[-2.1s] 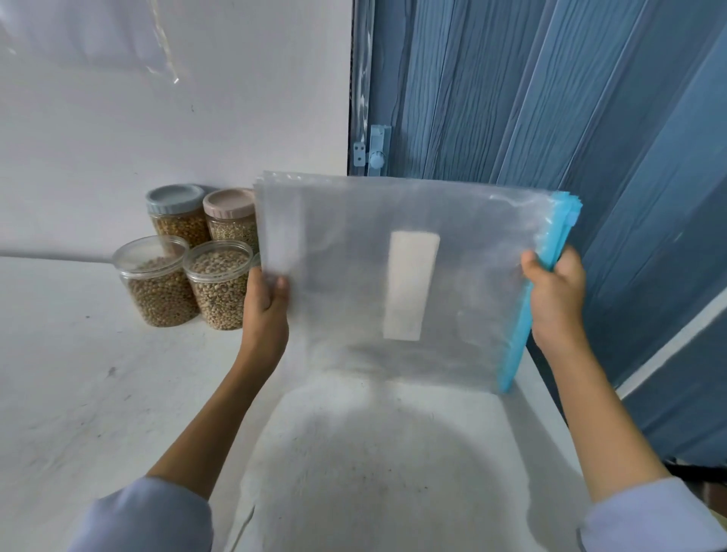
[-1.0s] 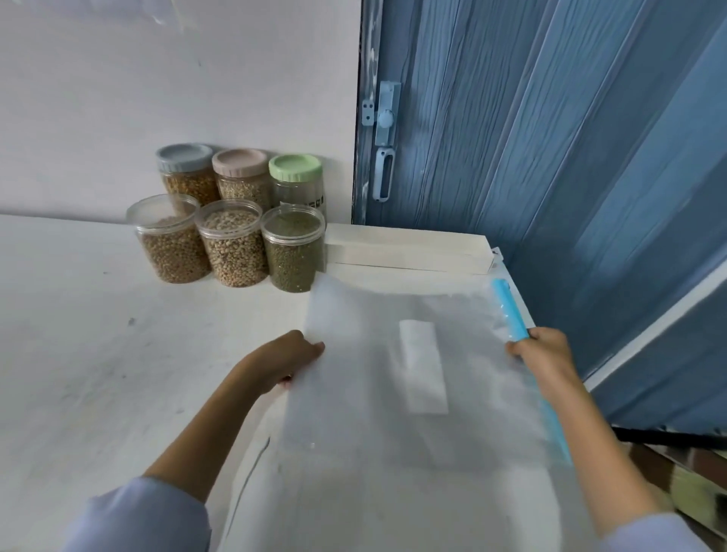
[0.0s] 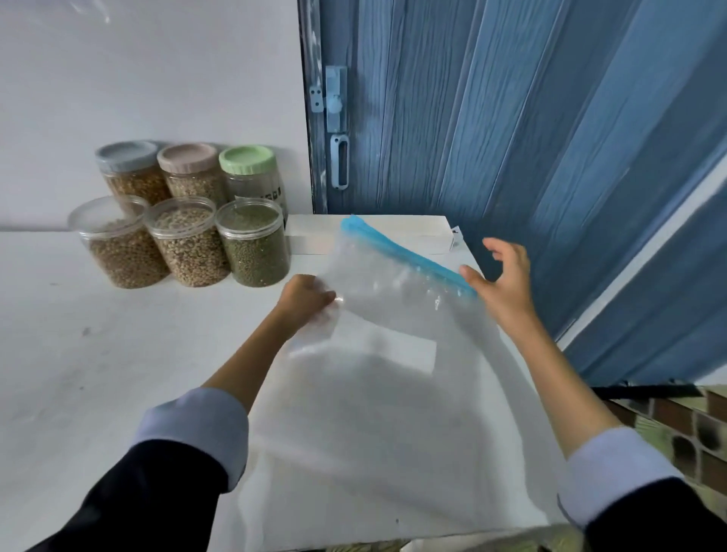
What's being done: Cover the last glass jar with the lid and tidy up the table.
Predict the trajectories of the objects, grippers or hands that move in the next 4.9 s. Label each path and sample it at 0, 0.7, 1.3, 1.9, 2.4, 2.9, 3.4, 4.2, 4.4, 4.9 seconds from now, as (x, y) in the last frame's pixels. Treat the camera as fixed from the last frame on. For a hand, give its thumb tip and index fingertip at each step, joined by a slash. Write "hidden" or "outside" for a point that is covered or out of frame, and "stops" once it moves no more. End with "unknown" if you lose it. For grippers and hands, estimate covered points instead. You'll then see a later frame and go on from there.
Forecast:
clear zip bags with blue seals: (375, 359) (380, 357) (390, 373) (380, 375) (378, 376) (383, 379) (383, 383) (383, 381) (383, 377) (383, 374)
left hand: (330, 298)/(326, 303) (300, 332)/(273, 324) (318, 477)/(282, 406) (280, 465)/(275, 420) (285, 464)/(265, 423) (288, 472)/(273, 436) (321, 498)/(303, 445) (345, 498)/(341, 498) (345, 494)/(342, 489) (335, 438)/(337, 437)
right hand: (461, 270)/(480, 246) (486, 353)/(481, 344) (504, 433)/(495, 409) (474, 472)/(481, 422) (476, 464)/(484, 418) (485, 464)/(494, 413) (460, 483)/(467, 423) (430, 478)/(437, 482) (429, 459)/(427, 462) (432, 430)/(428, 428)

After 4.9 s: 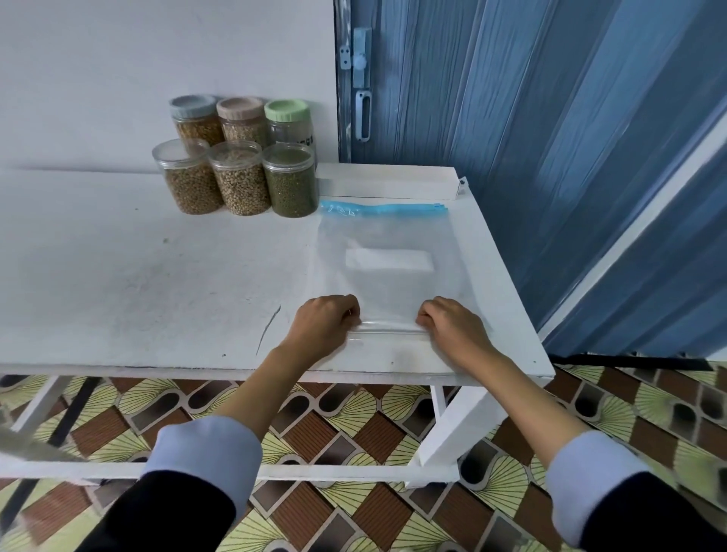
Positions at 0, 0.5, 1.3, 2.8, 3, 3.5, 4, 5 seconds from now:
clear zip bags with blue seals: (389, 269) (389, 268) (390, 263) (389, 257) (389, 257) (389, 255) (392, 254) (389, 261)
left hand: (350, 310)/(352, 312) (361, 316)/(359, 316) (360, 297)/(349, 297) (341, 322)/(344, 320) (341, 306)/(345, 312) (346, 284)/(338, 286) (343, 317)/(336, 317) (329, 302)/(319, 307)
right hand: (423, 310)/(421, 313) (423, 334)/(428, 334) (438, 298)/(443, 303) (432, 315)/(445, 318) (435, 303)/(445, 311) (435, 284)/(444, 285) (441, 313)/(446, 312) (449, 300)/(449, 303)

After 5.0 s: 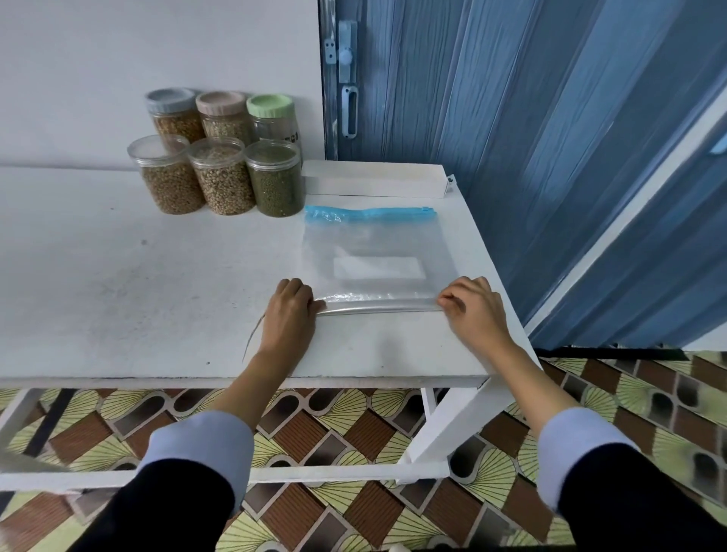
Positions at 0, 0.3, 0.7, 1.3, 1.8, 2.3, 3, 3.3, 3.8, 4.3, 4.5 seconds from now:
left hand: (317, 305)/(307, 311) (310, 309)/(309, 308) (309, 288)/(300, 290) (311, 299)/(303, 301) (313, 284)/(302, 273) (313, 297)/(304, 298) (311, 285)/(303, 291) (314, 300)/(305, 300) (314, 281)/(302, 280) (312, 289)/(307, 290) (309, 282)/(305, 293)
right hand: (439, 301)/(439, 304) (439, 301)/(440, 303) (445, 288)/(445, 283) (443, 298)/(443, 297) (443, 283)/(444, 280) (441, 294)/(441, 290) (440, 286)/(451, 295) (446, 297)/(448, 295) (447, 286)/(453, 282) (448, 299)/(454, 297) (452, 294)/(457, 298)

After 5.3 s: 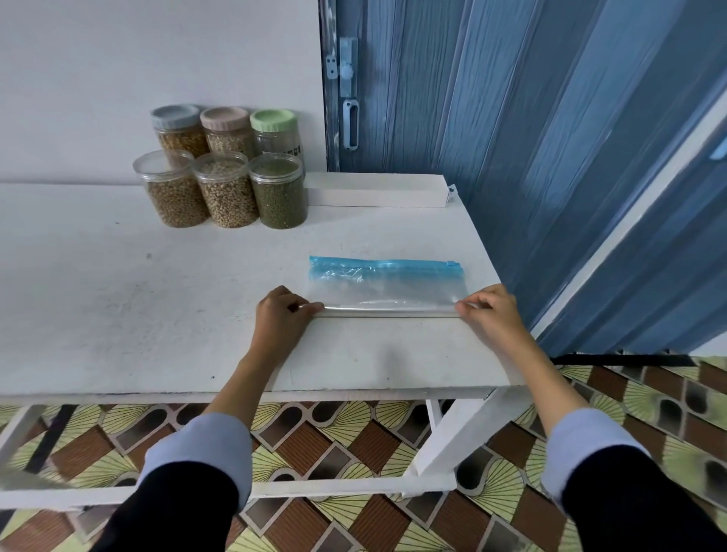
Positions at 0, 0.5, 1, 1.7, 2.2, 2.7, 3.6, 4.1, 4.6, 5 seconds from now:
clear zip bags with blue seals: (389, 287) (388, 288) (390, 295) (390, 294) (389, 296) (387, 294) (390, 289) (391, 286) (385, 260) (373, 173)
left hand: (320, 301)/(311, 309) (321, 294)/(308, 304) (316, 300)/(311, 313) (324, 311)/(313, 309) (319, 306)/(315, 306) (321, 282)/(315, 290) (353, 278)/(354, 282) (382, 291)/(372, 279) (371, 261)/(368, 250) (356, 171)/(356, 163)
right hand: (455, 306)/(460, 308) (451, 300)/(460, 306) (457, 306)/(459, 308) (455, 310)/(459, 303) (454, 298)/(457, 299) (446, 306)/(447, 302) (415, 287)/(413, 288) (405, 279)/(405, 274) (397, 255)/(406, 258) (382, 170)/(393, 170)

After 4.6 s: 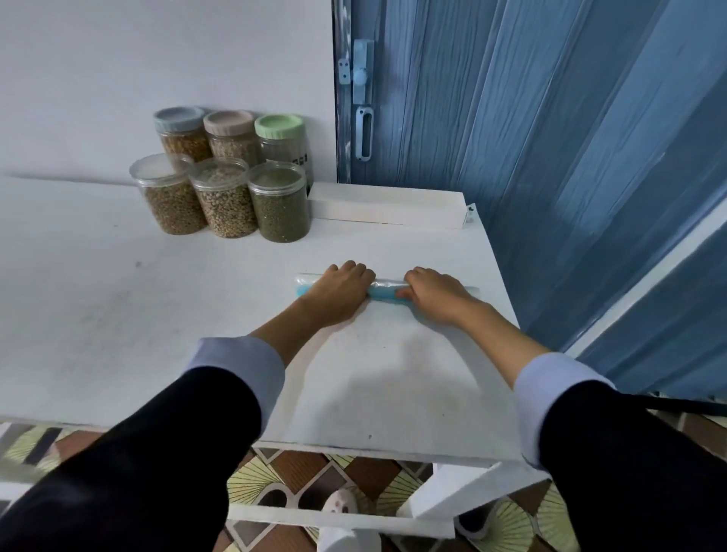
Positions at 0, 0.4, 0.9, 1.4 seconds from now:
clear zip bags with blue seals: (386, 288) (382, 188) (387, 198) (388, 207)
left hand: (370, 289)/(368, 274) (364, 186)/(364, 176) (373, 199)/(375, 189) (373, 205)/(377, 194)
right hand: (400, 284)/(411, 287) (392, 186)/(405, 186) (392, 197)/(401, 195) (393, 200)/(401, 196)

